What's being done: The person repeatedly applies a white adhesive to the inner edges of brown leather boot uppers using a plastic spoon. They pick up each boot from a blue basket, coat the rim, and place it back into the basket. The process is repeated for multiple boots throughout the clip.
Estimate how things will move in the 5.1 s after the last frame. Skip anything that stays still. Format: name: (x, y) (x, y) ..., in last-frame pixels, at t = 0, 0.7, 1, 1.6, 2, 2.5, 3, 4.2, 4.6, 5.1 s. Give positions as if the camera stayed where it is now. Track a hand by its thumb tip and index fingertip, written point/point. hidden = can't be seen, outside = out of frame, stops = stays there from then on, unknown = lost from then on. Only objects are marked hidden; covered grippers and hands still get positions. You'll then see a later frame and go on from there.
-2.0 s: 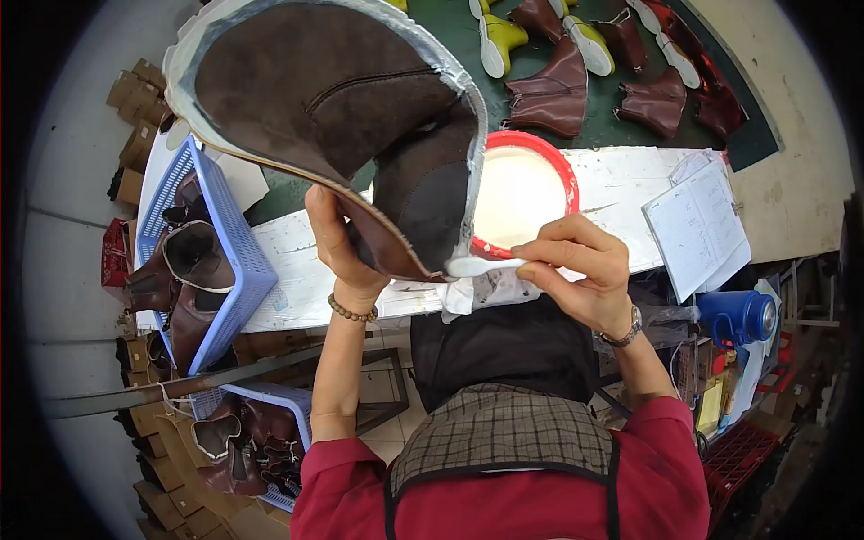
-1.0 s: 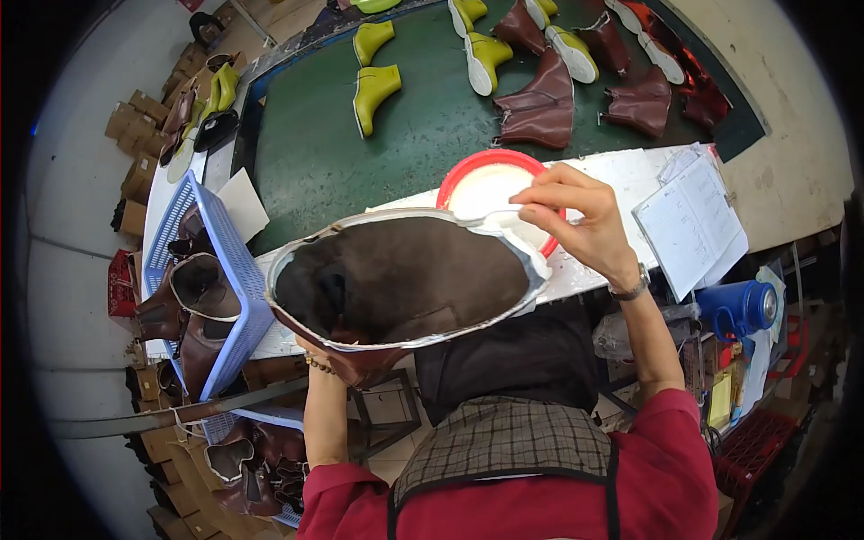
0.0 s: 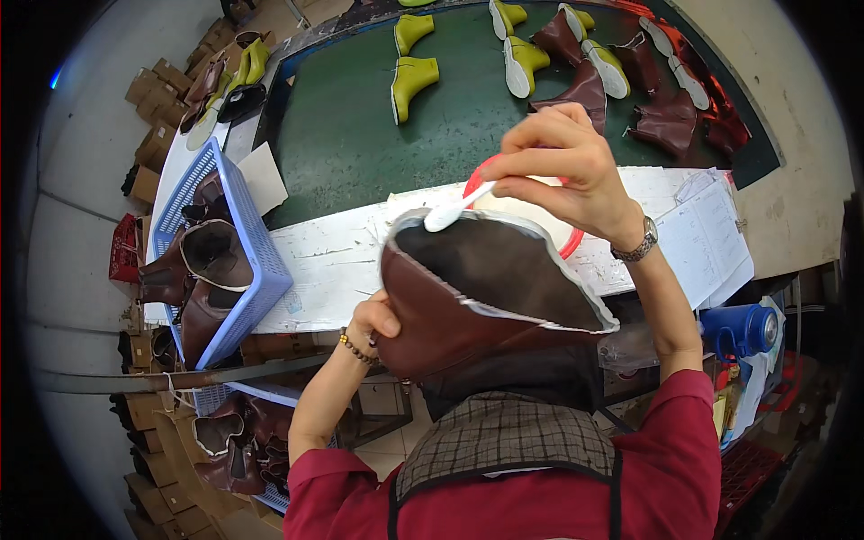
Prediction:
white and purple glue brush: (473, 198) (609, 177) (612, 181) (623, 179) (610, 176) (606, 179) (598, 190) (530, 205) (519, 237) (478, 254)
brown leather boot upper: (473, 297) (400, 161) (455, 71) (491, 54) stops
brown leather boot upper: (232, 470) (232, 470) (232, 470) (232, 470) (221, 470) (256, 254) (346, 241) (414, 288) (403, 249) (394, 215)
left hand: (385, 336)/(440, 282) (345, 218)/(375, 175) (430, 91)/(439, 90) (365, 148)/(360, 126) (236, 465)/(233, 492) (280, 333)/(262, 306) (407, 274)/(415, 248) (391, 250)/(392, 202) (376, 219)/(368, 185) (346, 213)/(347, 193)
right hand: (506, 194)/(500, 177) (608, 180)/(601, 175) (609, 195)/(606, 191) (620, 185)/(619, 182) (609, 183)/(607, 181) (607, 192)/(603, 189) (606, 199)/(602, 194) (543, 211)/(543, 195) (534, 238)/(532, 223) (458, 307)/(463, 246)

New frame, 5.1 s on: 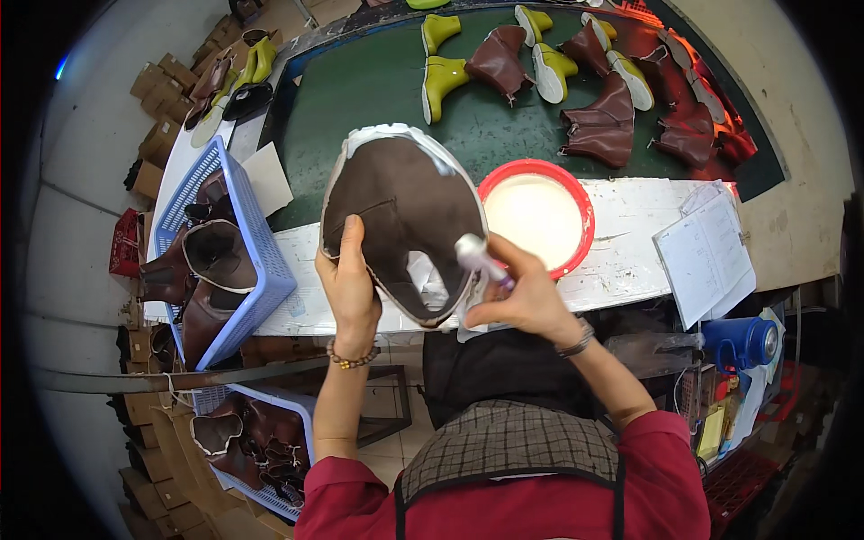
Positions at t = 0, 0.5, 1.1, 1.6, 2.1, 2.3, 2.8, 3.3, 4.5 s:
white and purple glue brush: (486, 263) (501, 264) (586, 225) (573, 197) (592, 199) (591, 220) (579, 222) (597, 193) (564, 214)
brown leather boot upper: (402, 223) (408, 212) (464, 208) (463, 210) (448, 219) (447, 198) (468, 175) (489, 196) (458, 267)
left hand: (354, 219)/(355, 199) (462, 296)/(363, 228) (434, 283)/(399, 227) (463, 303)/(379, 249) (444, 309)/(369, 249) (429, 272)/(378, 220) (457, 255)/(399, 203) (472, 279)/(407, 210) (387, 311)/(410, 306)
right hand: (465, 317)/(471, 255) (439, 305)/(444, 225) (599, 235)/(596, 230) (585, 209)/(587, 190) (597, 201)/(601, 202) (603, 229)/(602, 225) (595, 233)/(598, 214) (608, 206)/(608, 195) (584, 222)/(582, 210)

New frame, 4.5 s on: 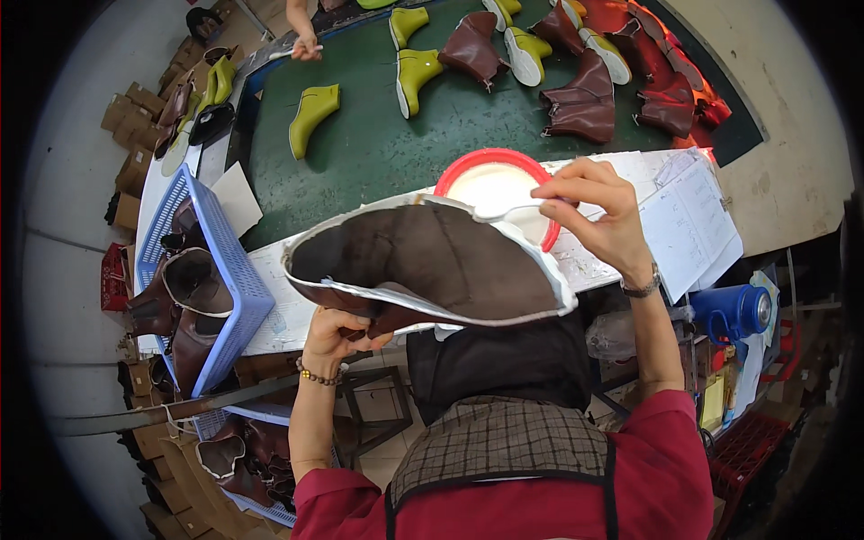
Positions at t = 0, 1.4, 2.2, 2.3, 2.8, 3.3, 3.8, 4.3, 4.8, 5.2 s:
white and purple glue brush: (524, 204) (591, 170) (592, 170) (585, 168) (588, 169) (562, 202) (551, 230) (556, 206) (491, 212) (539, 193)
brown leather boot upper: (425, 267) (472, 105) (490, 120) stops
brown leather boot upper: (197, 282) (197, 282) (213, 278) (203, 278) (216, 284) (305, 315) (316, 303) (371, 290) (383, 275) (330, 234)
left hand: (357, 320)/(381, 312) (437, 125)/(442, 102) (212, 286)/(196, 289) (188, 294)/(183, 296) (261, 262)/(258, 260) (363, 228)/(354, 181) (321, 282)/(312, 258) (375, 256)/(376, 242) (380, 235)/(382, 221) (311, 200)/(305, 191)
right hand: (546, 209)/(543, 197) (590, 184)/(586, 181) (593, 181)/(590, 178) (582, 181)/(579, 177) (590, 181)/(584, 178) (572, 208)/(573, 202) (565, 242)/(566, 232) (570, 223)/(568, 211) (506, 219)/(506, 204) (548, 204)/(546, 197)

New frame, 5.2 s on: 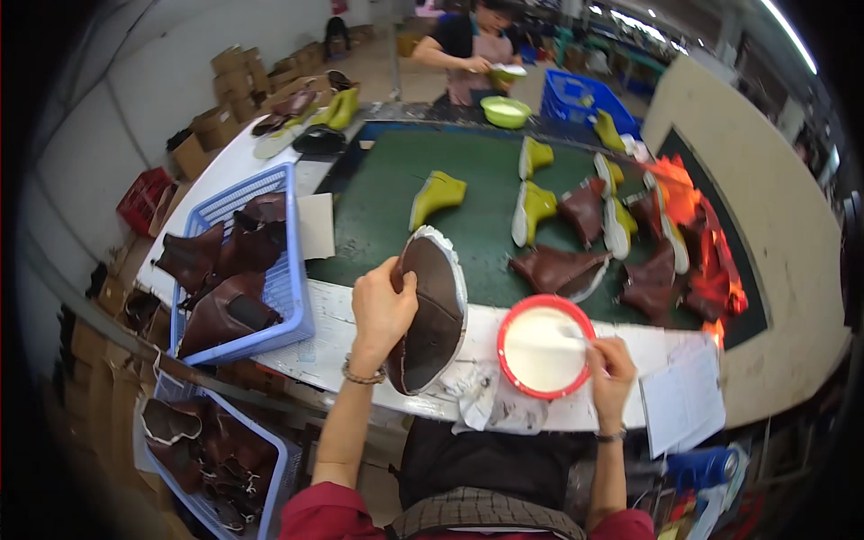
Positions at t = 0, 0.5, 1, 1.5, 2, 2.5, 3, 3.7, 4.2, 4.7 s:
white and purple glue brush: (583, 340) (632, 357) (629, 351) (589, 371) (553, 364) (555, 348) (538, 376) (579, 359) (539, 340) (509, 333)
brown leather boot upper: (427, 313) (373, 315) (391, 314) (435, 315) (530, 324) (535, 305) (520, 299) (456, 354) (493, 404) (527, 410)
left hand: (407, 275)/(402, 264) (422, 331)/(372, 279) (385, 361)/(366, 307) (386, 350)/(369, 323) (454, 361)/(442, 330) (462, 342)/(434, 308) (446, 324)/(431, 290) (363, 352)/(369, 333) (407, 378)/(416, 352) (428, 401)/(447, 379)
right hand: (587, 350)/(587, 344) (632, 353)/(624, 364) (628, 356)/(618, 360) (599, 375)/(602, 372) (571, 369)/(572, 362) (567, 357)/(574, 345) (562, 383)/(564, 374) (582, 355)/(586, 345) (557, 343)/(560, 333) (536, 334)/(538, 322)

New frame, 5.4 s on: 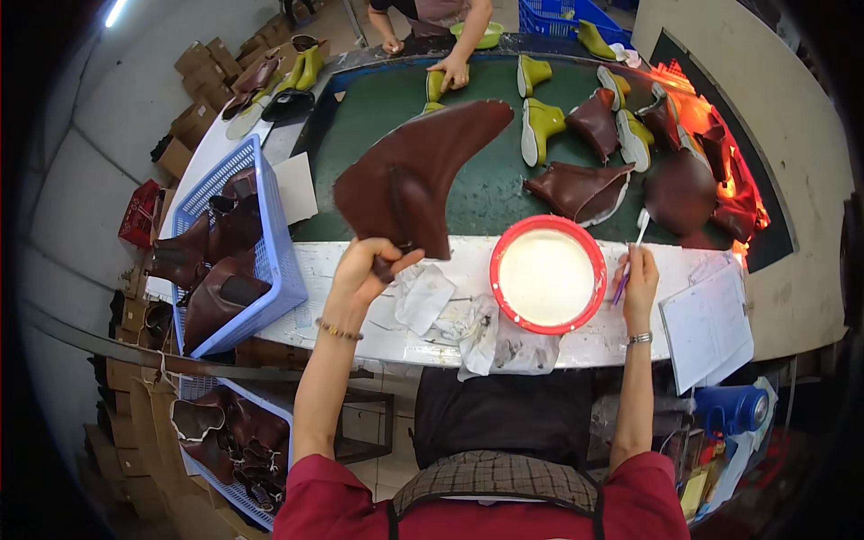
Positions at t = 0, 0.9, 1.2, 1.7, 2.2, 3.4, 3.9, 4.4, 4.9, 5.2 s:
white and purple glue brush: (635, 250) (623, 248) (623, 246) (621, 246) (627, 248) (603, 277) (590, 301) (556, 294) (535, 294) (565, 274)
brown leather boot upper: (412, 182) (520, 109) stops
brown leather boot upper: hidden hidden (243, 432) (238, 440) (218, 431) (391, 261) (389, 261) (446, 360) (436, 293) (418, 266)
left hand: (392, 251)/(391, 233) (323, 240)/(320, 217) (264, 434)/(231, 428) (281, 438)/(260, 430) (194, 440)/(186, 433) (414, 265)/(365, 212) (405, 258)/(367, 207) (444, 335)/(447, 324) (420, 279)/(419, 265) (408, 254)/(396, 227)
right hand: (632, 246)/(623, 247) (624, 261)/(619, 262) (622, 257)/(617, 258) (623, 258)/(618, 258) (623, 259)/(618, 258) (613, 289)/(616, 282) (599, 302)/(605, 299) (574, 294)/(574, 282) (551, 299)/(554, 289) (576, 284)/(579, 274)

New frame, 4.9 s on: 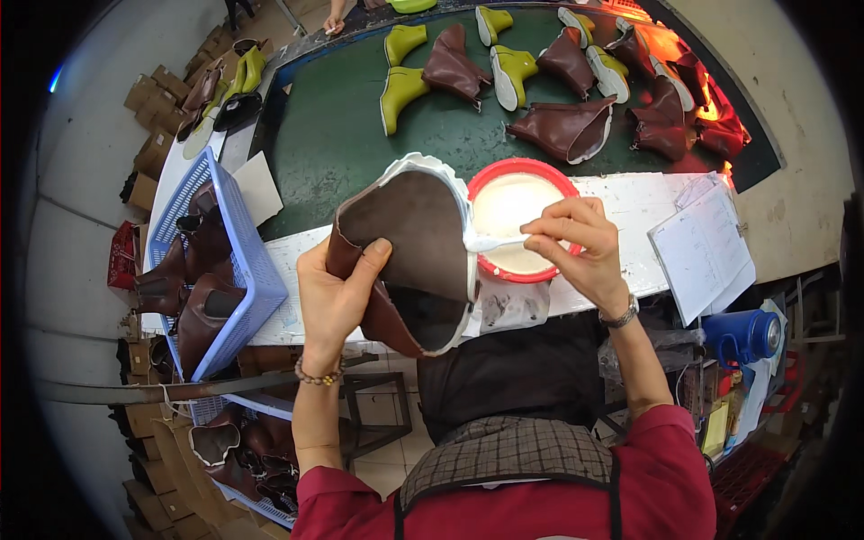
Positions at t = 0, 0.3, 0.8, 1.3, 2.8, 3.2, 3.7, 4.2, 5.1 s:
white and purple glue brush: (513, 240) (543, 215) (589, 224) (583, 231) (611, 224) (551, 216) (548, 197) (504, 273) (564, 216)
brown leather boot upper: (405, 256) (385, 233) (383, 232) (365, 211) (406, 170) (465, 197) (437, 183) (422, 156) (413, 268)
left hand: (385, 245)/(383, 232) (372, 222)/(356, 198) (392, 305)/(352, 233) (371, 275)/(339, 230) (414, 248)/(375, 197) (446, 278)/(423, 222) (442, 264)/(394, 210) (422, 225)/(390, 185) (337, 273)/(348, 238)
right hand: (532, 243)/(532, 232) (556, 224)/(558, 213) (606, 230)/(609, 227) (596, 238)/(600, 233) (608, 230)/(611, 219) (566, 227)/(565, 212) (562, 209)/(562, 189) (533, 277)/(530, 259) (564, 223)/(563, 209)

